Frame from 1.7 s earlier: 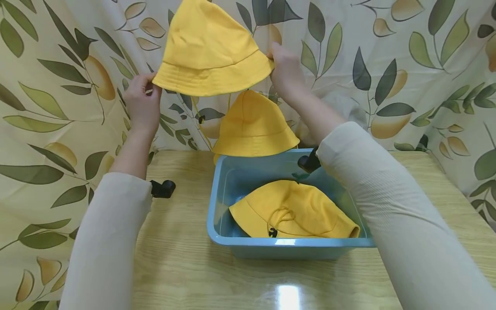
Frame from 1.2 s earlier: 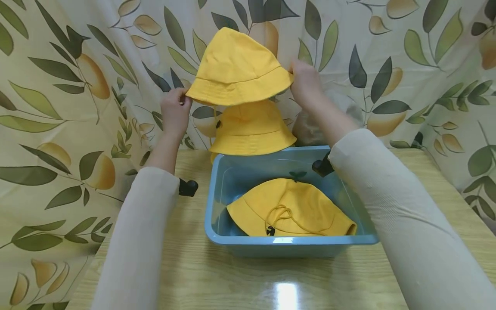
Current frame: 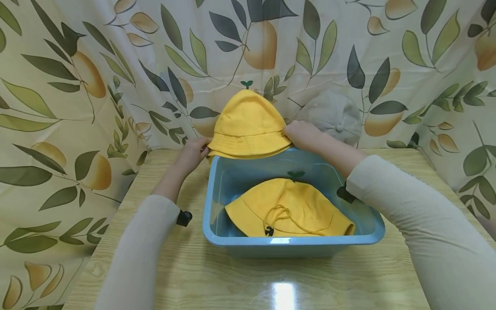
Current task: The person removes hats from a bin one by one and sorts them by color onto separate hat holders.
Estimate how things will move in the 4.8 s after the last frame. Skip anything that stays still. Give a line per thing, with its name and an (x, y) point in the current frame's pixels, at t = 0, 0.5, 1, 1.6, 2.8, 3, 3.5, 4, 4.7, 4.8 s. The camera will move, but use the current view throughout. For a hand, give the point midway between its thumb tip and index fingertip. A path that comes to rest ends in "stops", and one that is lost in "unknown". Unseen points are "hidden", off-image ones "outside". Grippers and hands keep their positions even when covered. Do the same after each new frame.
left hand: (221, 145) (221, 143) (226, 147) (238, 169) (237, 201) stops
right hand: (297, 137) (302, 138) (300, 133) (284, 137) (248, 168) (246, 175) (248, 189) (256, 192) (264, 196) (266, 194)

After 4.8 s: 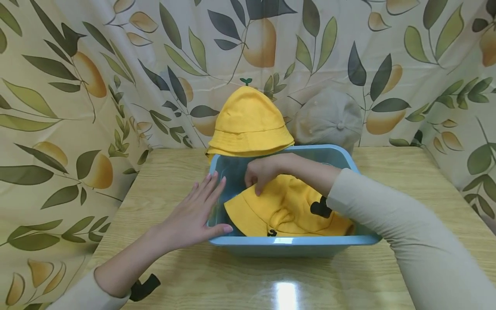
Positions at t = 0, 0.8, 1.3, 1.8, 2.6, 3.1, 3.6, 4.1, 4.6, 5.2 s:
yellow bucket hat: (285, 207) (285, 200) (275, 188) (271, 177) (258, 164) (259, 171) (262, 177) (261, 180) (265, 171) (237, 97)
right hand: (266, 193) (284, 171) (282, 153) (282, 140) (273, 90) (286, 120) (310, 164) (338, 171) (352, 155) (326, 93)

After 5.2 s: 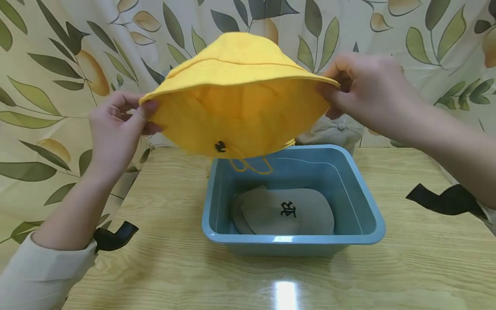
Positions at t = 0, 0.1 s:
yellow bucket hat: (240, 95) (226, 73)
left hand: (165, 104) (151, 91)
right hand: (328, 92) (315, 75)

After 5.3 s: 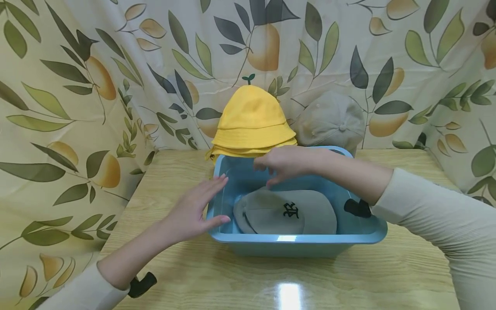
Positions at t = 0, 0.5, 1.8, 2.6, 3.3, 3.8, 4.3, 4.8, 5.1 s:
gray baseball cap with black letter R: (285, 213) (285, 213) (289, 210) (281, 188) (276, 165) (281, 169) (282, 165) (287, 143) (290, 130)
right hand: (271, 181) (268, 194) (280, 195) (300, 163) (303, 134) (309, 135) (306, 124) (320, 123) (336, 144)

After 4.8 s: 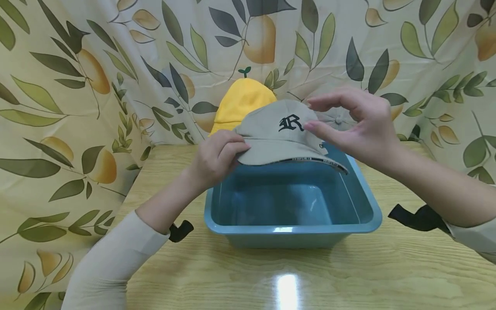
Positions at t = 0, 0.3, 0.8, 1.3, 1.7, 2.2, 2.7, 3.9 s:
gray baseball cap with black letter R: (284, 135) (287, 122) (296, 105) (315, 55) (327, 37) (333, 54) (332, 84) (335, 117)
left hand: (254, 146) (255, 134) (263, 117) (278, 70) (297, 64) (309, 81) (313, 106) (323, 138)
right hand: (316, 115) (333, 135) (354, 120) (376, 74) (380, 60) (381, 78) (375, 103) (379, 145)

